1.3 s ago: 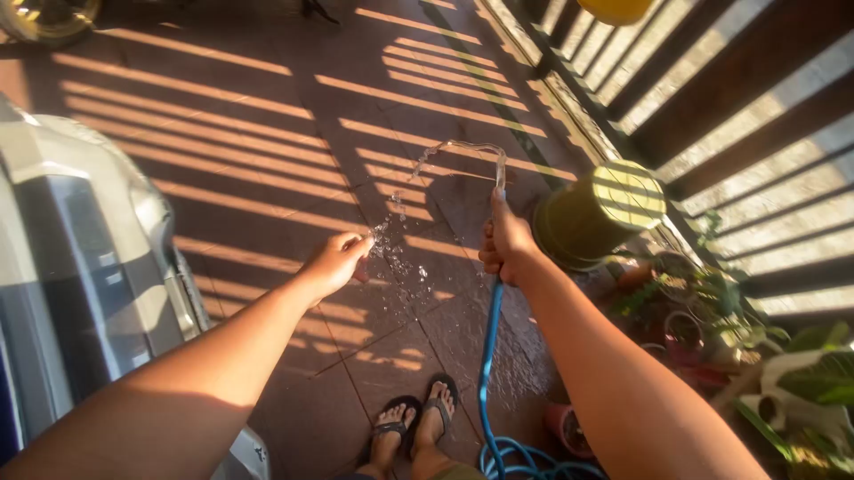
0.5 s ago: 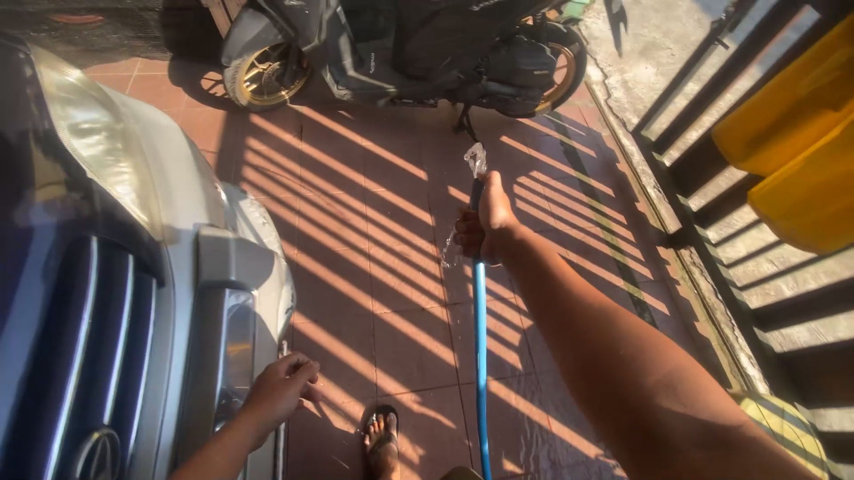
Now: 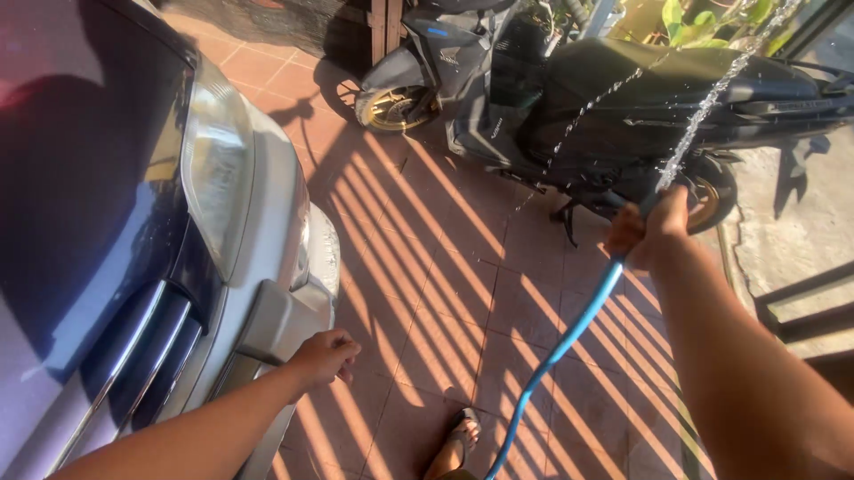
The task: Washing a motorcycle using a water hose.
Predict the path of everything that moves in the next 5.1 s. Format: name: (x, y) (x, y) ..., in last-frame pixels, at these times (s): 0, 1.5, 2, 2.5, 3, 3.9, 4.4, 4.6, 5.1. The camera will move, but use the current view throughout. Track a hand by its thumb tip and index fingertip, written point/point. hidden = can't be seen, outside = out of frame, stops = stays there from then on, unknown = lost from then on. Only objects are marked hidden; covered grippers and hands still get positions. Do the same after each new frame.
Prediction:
blue water hose: (587, 313) (567, 431) (617, 451) (630, 421) (659, 413) (594, 371) (540, 322) (525, 318) (508, 277)
left hand: (355, 348)/(350, 357) (407, 239)/(398, 245) (421, 269)/(417, 272) (391, 306)/(384, 313) (408, 300)/(403, 307) (379, 268)/(375, 275) (389, 227)/(387, 233) (392, 198)/(391, 202) (391, 185)/(390, 191)
right hand: (662, 185)/(645, 215) (625, 367)/(602, 386) (655, 374)/(644, 401) (645, 345)/(640, 370) (664, 331)/(659, 357) (579, 299)/(587, 329) (539, 240)/(536, 262) (522, 239)/(520, 259) (521, 195)/(507, 215)

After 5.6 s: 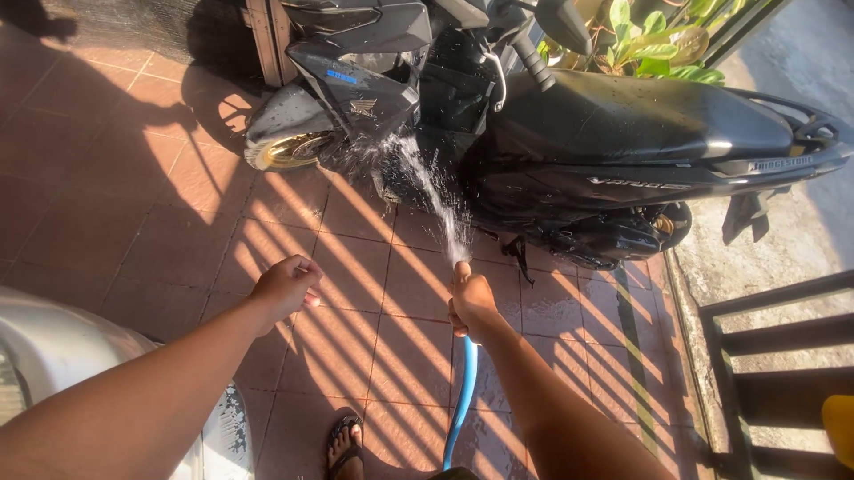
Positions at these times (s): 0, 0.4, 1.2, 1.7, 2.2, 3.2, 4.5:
blue water hose: (468, 376) (471, 371) (475, 401) (473, 415) (461, 404) (468, 421) (469, 431)
left hand: (319, 275)/(318, 277) (306, 290)/(308, 290) (320, 295)/(321, 296) (311, 302)/(312, 306) (308, 317)/(308, 320) (305, 320)/(305, 325) (300, 324)/(301, 329)
right hand: (461, 268)/(457, 291) (455, 266)/(453, 294) (457, 294)/(455, 324) (429, 308)/(441, 346) (408, 293)/(420, 332) (425, 318)/(427, 351) (422, 367)/(435, 391)

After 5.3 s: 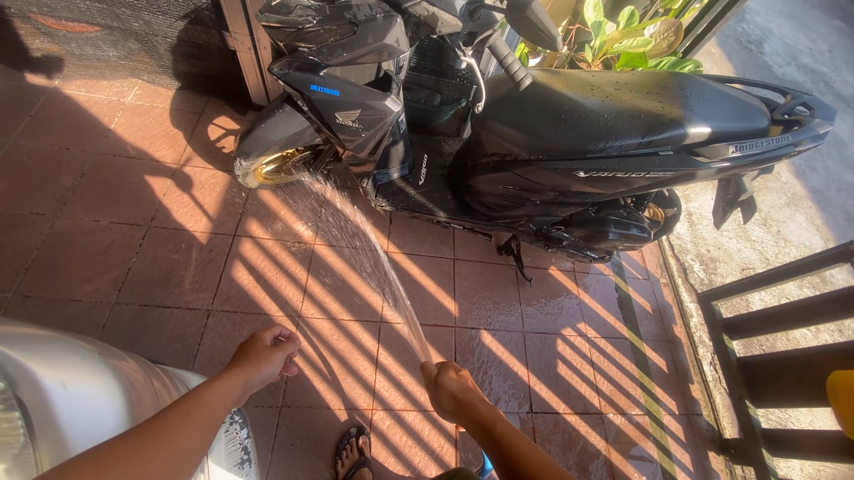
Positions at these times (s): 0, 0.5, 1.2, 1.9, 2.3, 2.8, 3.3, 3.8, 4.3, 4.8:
blue water hose: (484, 463) (479, 461) (481, 451) (470, 443) (477, 451) (480, 450) (498, 461) outside outside outside
left hand: (295, 342)/(297, 346) (298, 340)/(299, 343) (297, 340)/(298, 345) (299, 340)/(300, 345) (299, 339)/(301, 343) (300, 336)/(301, 341) (305, 328)/(305, 334) (352, 335)/(350, 338) (410, 354)/(407, 355) (437, 335)/(432, 335)
right hand: (428, 364)/(431, 390) (424, 364)/(425, 383) (432, 356)/(429, 384) (432, 350)/(429, 374) (432, 360)/(430, 388) (450, 353)/(442, 365) (521, 376)/(518, 399) (567, 442)/outside (645, 471)/outside (636, 434)/(619, 452)

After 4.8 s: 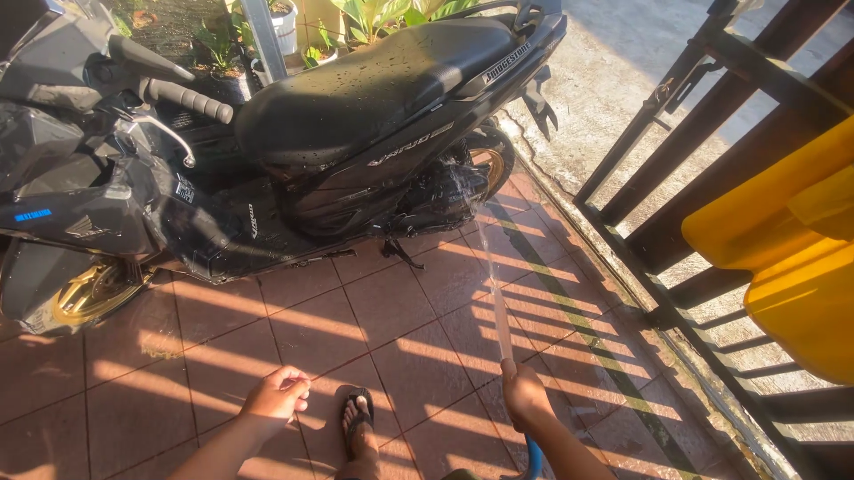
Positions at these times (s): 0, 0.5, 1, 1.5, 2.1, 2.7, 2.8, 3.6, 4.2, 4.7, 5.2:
blue water hose: (534, 453) (515, 383) (516, 341) (484, 320) (476, 317) (458, 302) (454, 305) (524, 337) (519, 361) (530, 372) (507, 402)
black Honda scooter: (287, 167) (287, 167) (287, 167) (266, 196) (303, 192) (276, 205) (274, 211) (286, 216) (291, 154) stops
left hand: (308, 384)/(307, 386) (249, 207)/(252, 213) (187, 156)/(190, 165) (107, 147)/(132, 160) (80, 173)/(62, 179) outside outside (6, 244)/outside (295, 236)/(293, 229) (382, 239)/(385, 239) (520, 361)/(513, 336)
right hand: (507, 360)/(505, 384) (491, 311)/(489, 333) (485, 281)/(484, 304) (459, 254)/(459, 269) (451, 252)/(450, 270) (425, 250)/(432, 263) (427, 254)/(432, 268) (506, 276)/(509, 299) (496, 286)/(494, 301) (521, 296)/(516, 310) (515, 320)/(503, 333)

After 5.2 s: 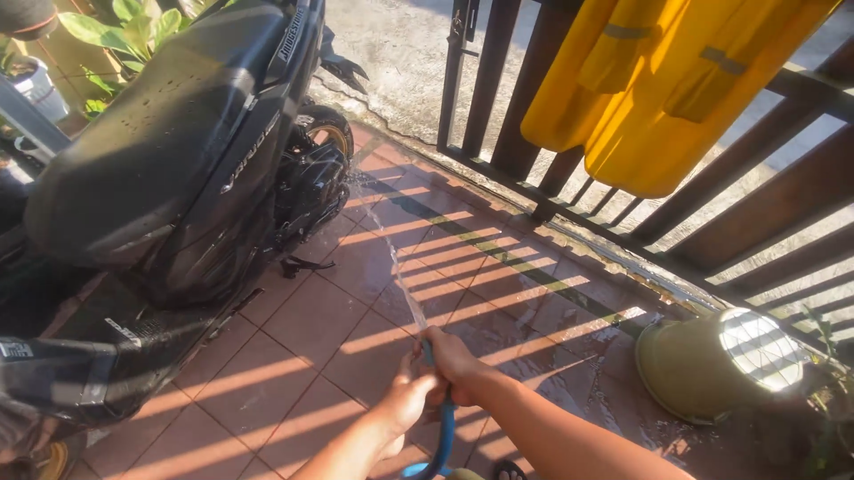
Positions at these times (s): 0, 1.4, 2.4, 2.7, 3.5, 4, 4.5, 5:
blue water hose: (446, 420) outside outside outside outside outside outside outside
left hand: (440, 376)/(429, 349) (367, 470)/(344, 443) (359, 403)/(375, 415) outside/(299, 477) outside outside outside outside
right hand: (424, 334)/(418, 351) outside outside (433, 462)/outside outside outside outside outside

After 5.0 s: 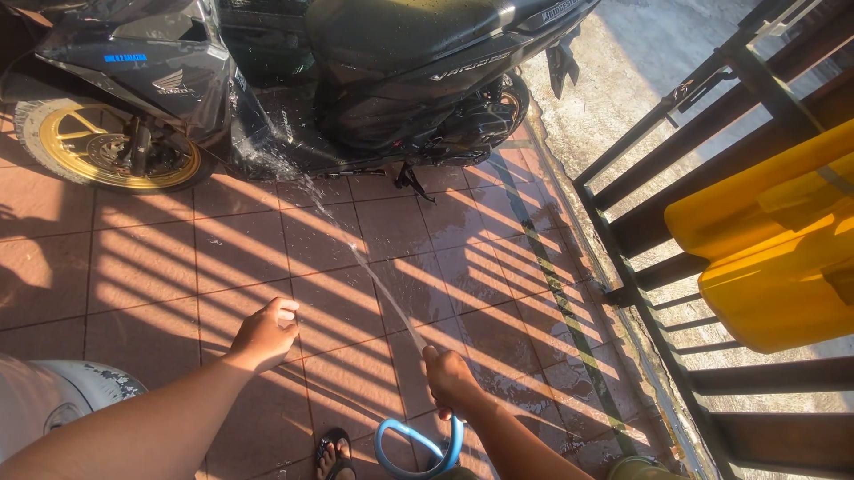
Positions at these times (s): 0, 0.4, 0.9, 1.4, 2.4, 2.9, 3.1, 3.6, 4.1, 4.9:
blue water hose: (455, 440) (456, 436) (457, 432) (440, 419) (426, 398) (425, 396) (427, 398) (422, 404) (419, 387) (419, 366)
left hand: (296, 325)/(293, 305) (293, 325)/(291, 306) (289, 329)/(285, 308) (285, 334)/(282, 315) (271, 337)/(271, 314) (265, 344)/(263, 320) (265, 345)/(264, 320) (266, 343)/(265, 320) (257, 341)/(254, 318) (252, 339)/(250, 314)
right hand: (431, 346)/(432, 380) (426, 348)/(429, 382) (428, 337)/(432, 373) (413, 321)/(418, 357) (402, 298)/(403, 333) (393, 305)/(403, 333) (383, 308)/(408, 343) (376, 318)/(400, 344) (377, 287)/(400, 326) (377, 257)/(391, 291)

